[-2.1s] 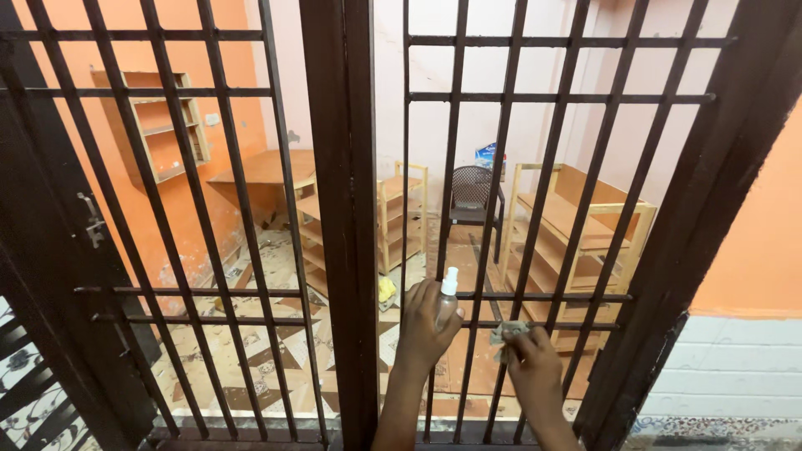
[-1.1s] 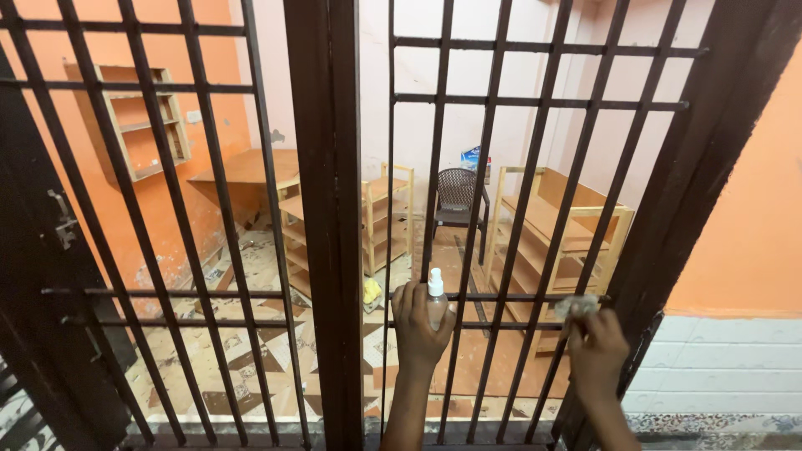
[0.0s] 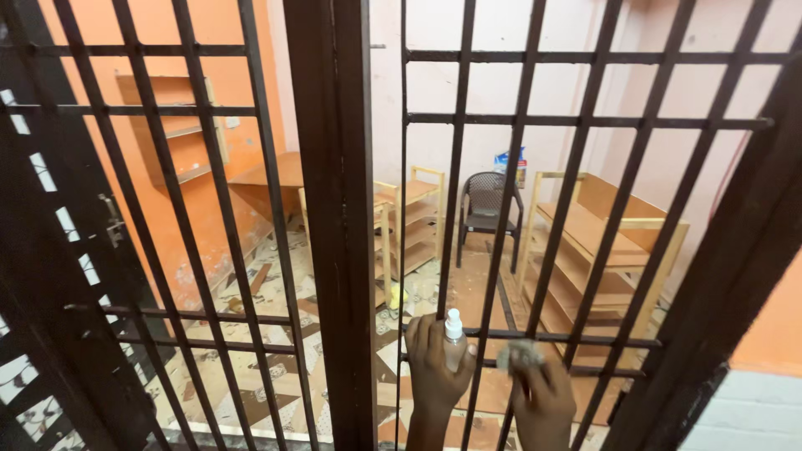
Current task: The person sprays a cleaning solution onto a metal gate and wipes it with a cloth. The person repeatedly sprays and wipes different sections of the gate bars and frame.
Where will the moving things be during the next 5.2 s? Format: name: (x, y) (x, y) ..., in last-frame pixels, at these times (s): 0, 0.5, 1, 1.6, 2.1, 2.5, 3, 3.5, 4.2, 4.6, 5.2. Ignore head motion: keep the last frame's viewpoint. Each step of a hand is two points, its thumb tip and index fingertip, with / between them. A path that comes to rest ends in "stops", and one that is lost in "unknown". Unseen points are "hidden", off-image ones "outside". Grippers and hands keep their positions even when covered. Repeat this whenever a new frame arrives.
clear spray bottle with white nozzle: (454, 345) (446, 361) (477, 406) (686, 312) (652, 283) (654, 282) (657, 281) (650, 278) (648, 285) stops
small grey-green cloth: (519, 356) (482, 348) (460, 336) (433, 322) (486, 299) (503, 342) (533, 362) (578, 335) (593, 352) (579, 324) (529, 329)
left hand: (471, 345)/(448, 321) (458, 362)/(436, 333) (482, 405)/(470, 378) (433, 333)/(431, 323) (479, 309)/(476, 298) (505, 353)/(501, 338) (534, 370)/(533, 362) (569, 356)/(573, 345) (588, 366)/(590, 355) (574, 342)/(585, 316) (527, 339)/(532, 325)
right hand: (518, 375)/(520, 364) (473, 361)/(473, 351) (503, 425)/(481, 383) (646, 309)/(694, 292) (624, 286)/(641, 276) (631, 280)/(648, 269) (629, 281)/(644, 272) (626, 289)/(630, 278) (627, 296)/(629, 286) stops

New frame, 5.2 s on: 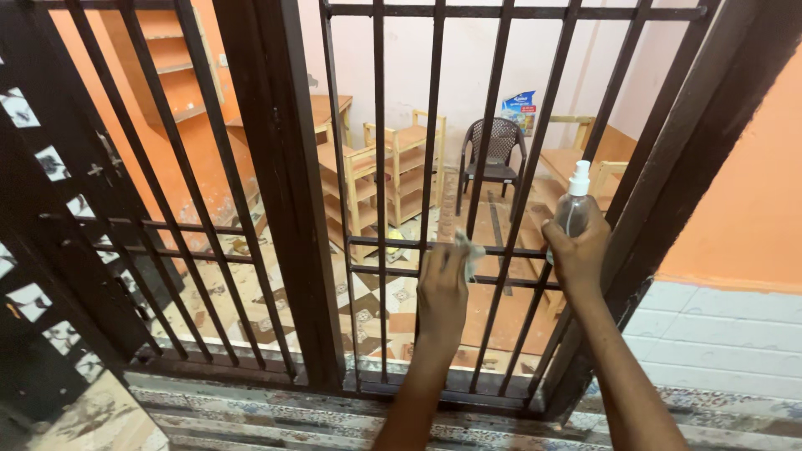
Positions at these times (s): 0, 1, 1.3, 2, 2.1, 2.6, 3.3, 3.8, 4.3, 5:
small grey-green cloth: (465, 253) (388, 226) (387, 280) (422, 292) (437, 274) (470, 301) (503, 295) (539, 281) (512, 252) (463, 280)
left hand: (463, 263)/(467, 249) (388, 245)/(387, 239) (386, 291)/(383, 288) (422, 310)/(424, 300) (437, 288)/(439, 274) (474, 309)/(474, 298) (506, 309)/(506, 301) (544, 297)/(551, 289) (509, 264)/(510, 258) (461, 287)/(459, 281)
right hand: (546, 218)/(557, 211) (547, 218)/(557, 214) (546, 223)/(559, 213) (548, 219)/(560, 211) (548, 218)/(559, 212) (545, 222)/(559, 214) (552, 219)/(556, 214) (554, 221)/(555, 219) (556, 231)/(561, 219) (553, 230)/(559, 219)

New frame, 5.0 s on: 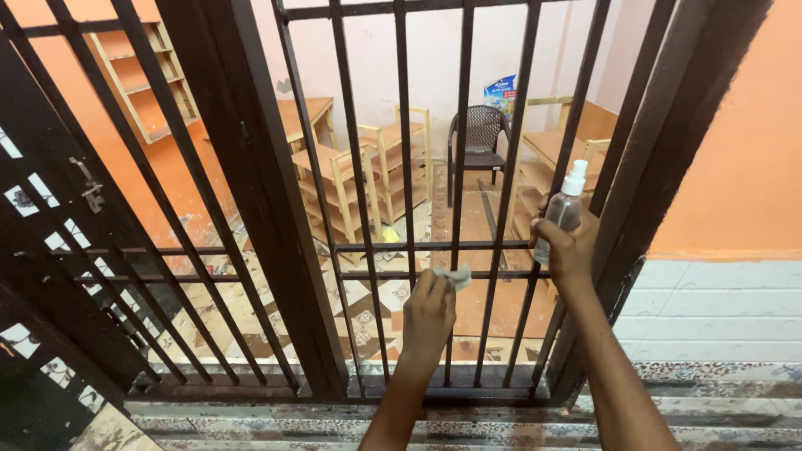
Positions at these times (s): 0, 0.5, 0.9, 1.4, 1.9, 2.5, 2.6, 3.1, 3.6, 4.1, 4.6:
small grey-green cloth: (452, 277) (417, 259) (367, 243) (406, 250) (428, 283) (459, 276) (476, 241) (483, 289) (510, 249) (507, 247) (456, 223)
left hand: (451, 284)/(449, 278) (416, 269)/(416, 267) (365, 252)/(364, 252) (411, 267)/(407, 259) (434, 301)/(436, 288) (481, 292)/(479, 287) (497, 259)/(497, 251) (499, 298)/(498, 291) (526, 256)/(523, 247) (501, 262)/(507, 247) (451, 240)/(452, 233)

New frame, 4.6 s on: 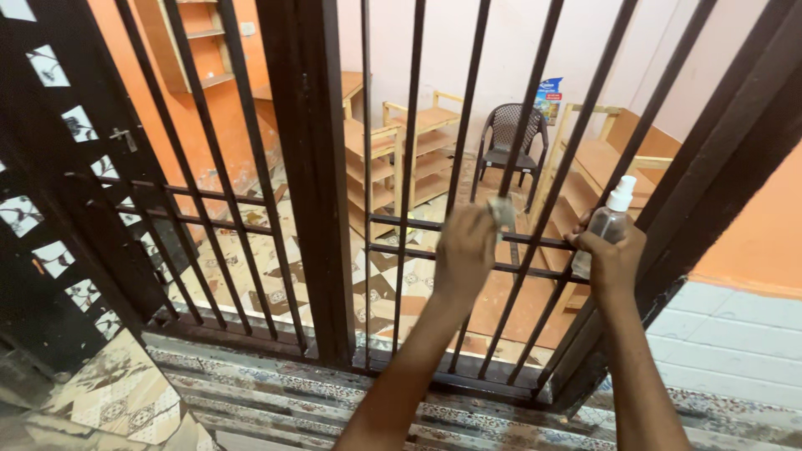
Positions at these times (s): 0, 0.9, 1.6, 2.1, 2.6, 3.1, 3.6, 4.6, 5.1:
small grey-green cloth: (500, 214) (436, 261) (443, 225) (456, 257) (483, 277) (524, 268) (520, 263) (526, 213) (467, 213)
left hand: (492, 231)/(494, 224) (429, 258)/(429, 256) (449, 241)/(449, 230) (454, 271)/(453, 264) (494, 289)/(493, 284) (522, 291)/(536, 273) (566, 260)/(571, 248) (507, 234)/(518, 224) (466, 225)/(471, 225)

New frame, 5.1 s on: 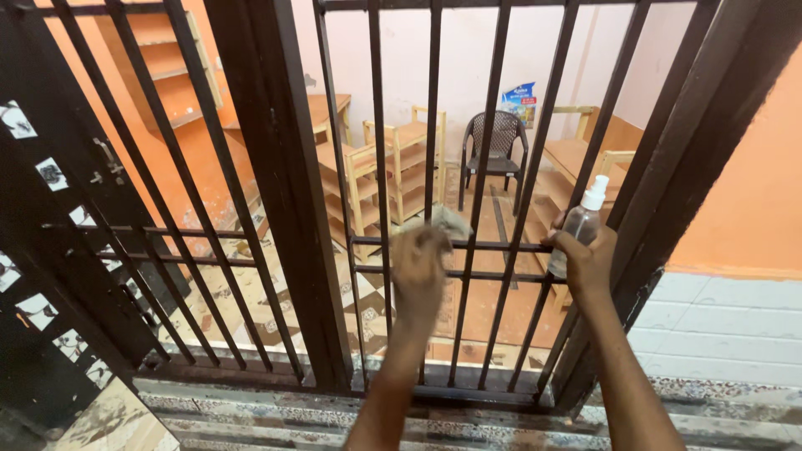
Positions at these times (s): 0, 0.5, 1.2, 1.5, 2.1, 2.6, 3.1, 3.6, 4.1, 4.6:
small grey-green cloth: (441, 224) (409, 269) (419, 230) (421, 274) (459, 276) (501, 241) (469, 223) (456, 259) (420, 306) (388, 271)
left hand: (441, 235)/(446, 235) (406, 281)/(409, 275) (415, 249)/(417, 242) (419, 295)/(423, 286) (474, 289)/(477, 280) (512, 252)/(514, 246) (477, 237)/(479, 233) (453, 274)/(453, 273) (416, 320)/(421, 313) (393, 297)/(397, 281)

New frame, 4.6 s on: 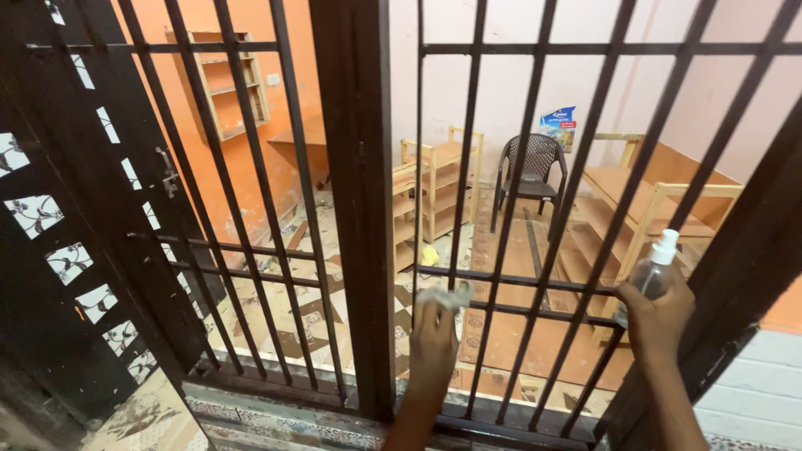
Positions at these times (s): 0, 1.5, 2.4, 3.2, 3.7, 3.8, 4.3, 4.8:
small grey-green cloth: (444, 298) (483, 310) (485, 328) (536, 305) (535, 314) (538, 317) (494, 303) (485, 317)
left hand: (447, 325)/(452, 309) (490, 319)/(482, 304) (488, 339)/(488, 329) (553, 344)/(543, 309) (562, 361)/(539, 322) (559, 357)/(540, 321) (485, 317)/(488, 306) (485, 321)/(488, 315)

